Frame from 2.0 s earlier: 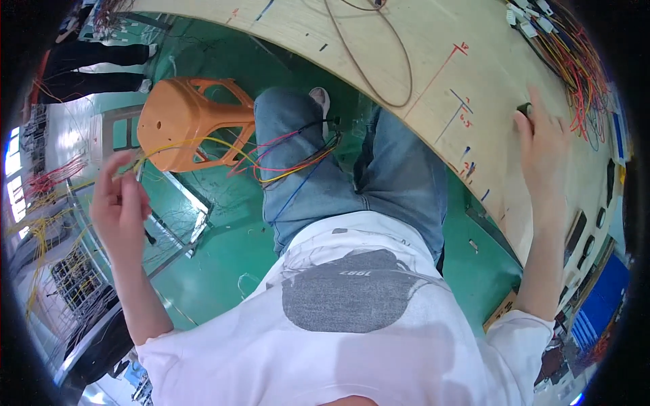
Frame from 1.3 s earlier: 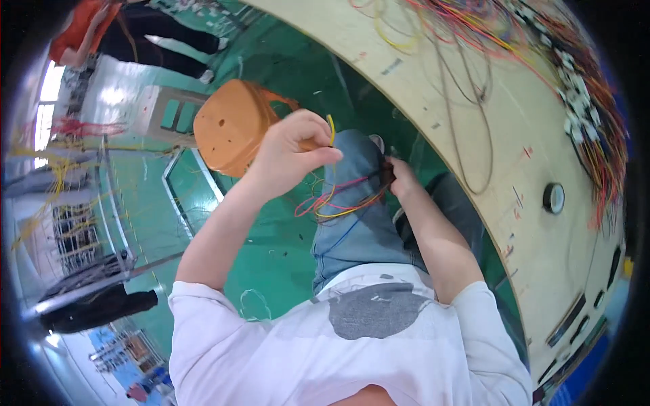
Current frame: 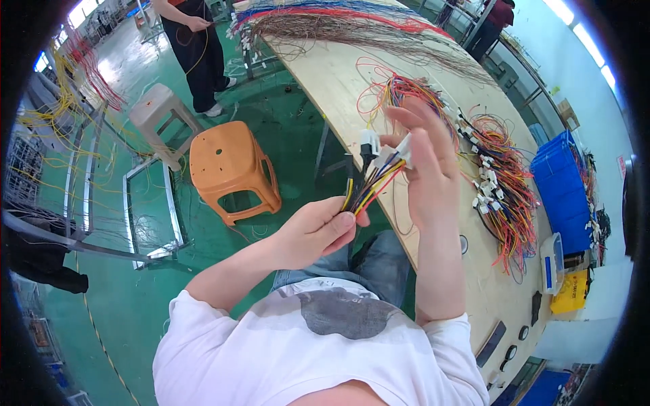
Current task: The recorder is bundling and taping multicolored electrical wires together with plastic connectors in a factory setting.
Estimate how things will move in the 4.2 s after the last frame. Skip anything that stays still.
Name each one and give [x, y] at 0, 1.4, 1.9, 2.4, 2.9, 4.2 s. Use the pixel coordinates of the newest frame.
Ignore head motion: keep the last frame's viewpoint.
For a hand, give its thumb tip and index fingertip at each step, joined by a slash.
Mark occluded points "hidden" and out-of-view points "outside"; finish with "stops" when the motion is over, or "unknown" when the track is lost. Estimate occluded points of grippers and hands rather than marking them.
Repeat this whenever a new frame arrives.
multicolored wire harness with white connectors: [361, 193] [342, 161] [253, 152] [263, 169] [267, 220] [278, 204]
left hand: [353, 214]/[362, 226] [276, 196]/[286, 220] [108, 133]/[103, 148] [279, 168]/[280, 171] [240, 233]/[245, 235] [286, 184]/[277, 204]
right hand: [422, 129]/[410, 106] [403, 156]/[417, 193] [387, 212]/[389, 225] [297, 224]/[308, 232] [381, 216]/[398, 227] [308, 191]/[321, 204]

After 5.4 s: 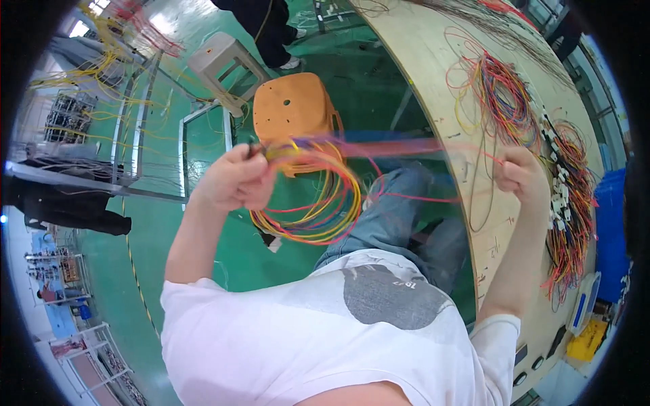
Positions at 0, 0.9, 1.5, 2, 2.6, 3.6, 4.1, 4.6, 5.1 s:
multicolored wire harness with white connectors: [310, 193] [395, 204] [400, 223] [414, 138] [413, 150] [424, 124] [447, 163] [431, 188] [426, 208]
left hand: [267, 155]/[274, 170] [377, 201]/[374, 196] [404, 201]/[418, 180] [380, 119]/[376, 110] [407, 137]/[398, 130] [437, 166]/[432, 146] [442, 182]/[430, 164] [443, 188]/[423, 172] [463, 178]/[442, 175]
right hand: [505, 163]/[503, 177] [375, 169]/[382, 167] [421, 169]/[414, 176] [398, 161]/[395, 149] [407, 174]/[416, 166] [437, 149]/[439, 143] [475, 146]/[473, 152] [496, 150]/[491, 169] [532, 126]/[517, 131]

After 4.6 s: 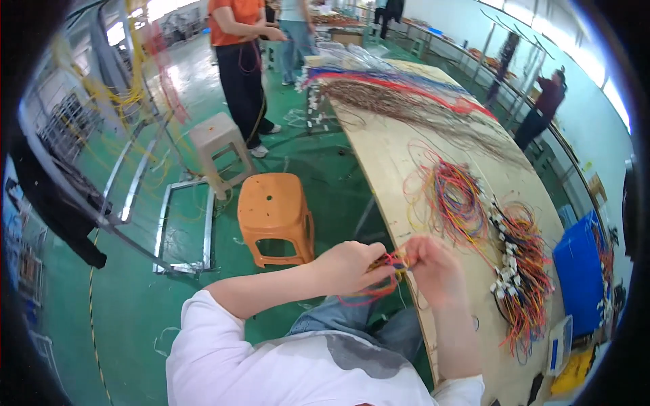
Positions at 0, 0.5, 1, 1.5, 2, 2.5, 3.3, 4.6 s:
multicolored wire harness with white connectors: [381, 274] [378, 288] [400, 296] [383, 325] [406, 216] [518, 224] [517, 229] [517, 229]
multicolored wire harness with white connectors: [455, 198] [455, 198] [455, 198] [455, 198] [455, 198] [455, 198] [461, 204] [457, 319]
black electrical tape roll: [474, 323] [474, 323] [474, 323] [474, 323] [474, 323] [474, 323] [474, 323] [490, 380]
left hand: [390, 274]/[375, 263] [405, 264]/[390, 265] [393, 285]/[402, 290] [356, 354]/[340, 352] [422, 205]/[421, 201] [528, 233]/[522, 227] [441, 174]/[439, 172] [438, 365]/[454, 358]
right hand: [431, 241]/[427, 256] [462, 218]/[446, 224] [474, 222]/[475, 251] [440, 394]/[445, 384] [470, 320]/[484, 302] [435, 375]/[449, 371] [451, 371]/[459, 369] [469, 386]/[477, 380]

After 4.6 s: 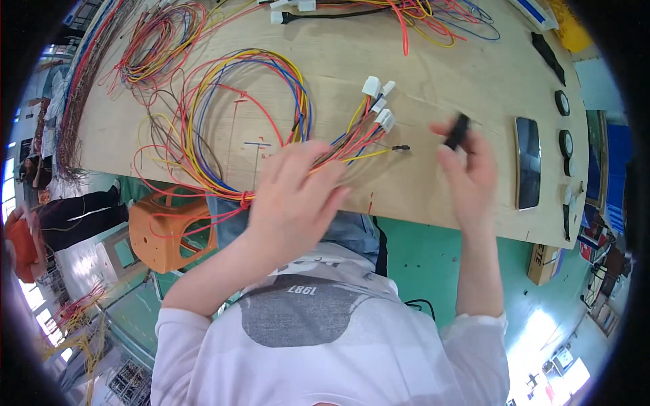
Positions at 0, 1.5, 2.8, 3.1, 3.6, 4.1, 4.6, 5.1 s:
black electrical tape roll: [458, 131] [404, 235] [412, 242] [411, 266] [406, 215] [398, 235] [399, 233] [407, 231]
left hand: [338, 195]/[339, 166] [387, 235]/[394, 223] [388, 235]/[386, 229] [408, 230]/[397, 228] [384, 172]/[379, 167] [377, 188]/[375, 186] [385, 188]/[378, 185] [388, 182]/[382, 181]
right hand: [440, 152]/[445, 130] [395, 269]/[407, 252] [399, 245]/[403, 228] [419, 240]/[416, 236] [401, 183]/[393, 195] [397, 208]/[391, 225] [399, 204]/[393, 220] [406, 202]/[400, 218]

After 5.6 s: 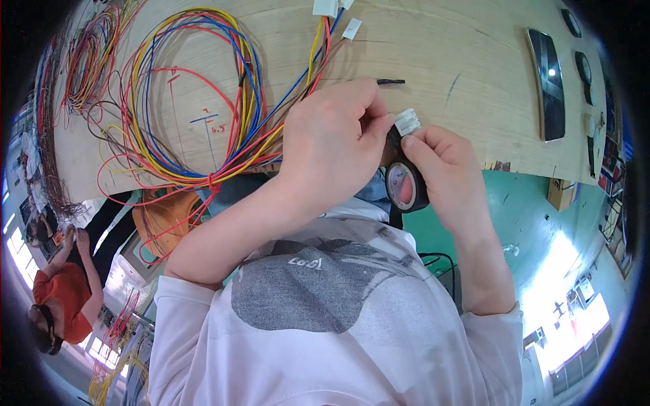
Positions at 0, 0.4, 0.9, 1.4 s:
black electrical tape roll: [406, 186] [413, 182] [421, 181] [421, 179]
left hand: [382, 123]/[372, 119] [388, 122]/[384, 118] [399, 118]/[391, 119] [406, 116]/[407, 115]
right hand: [410, 140]/[402, 159] [415, 136]/[407, 154] [419, 135]/[412, 150] [422, 132]/[413, 148]

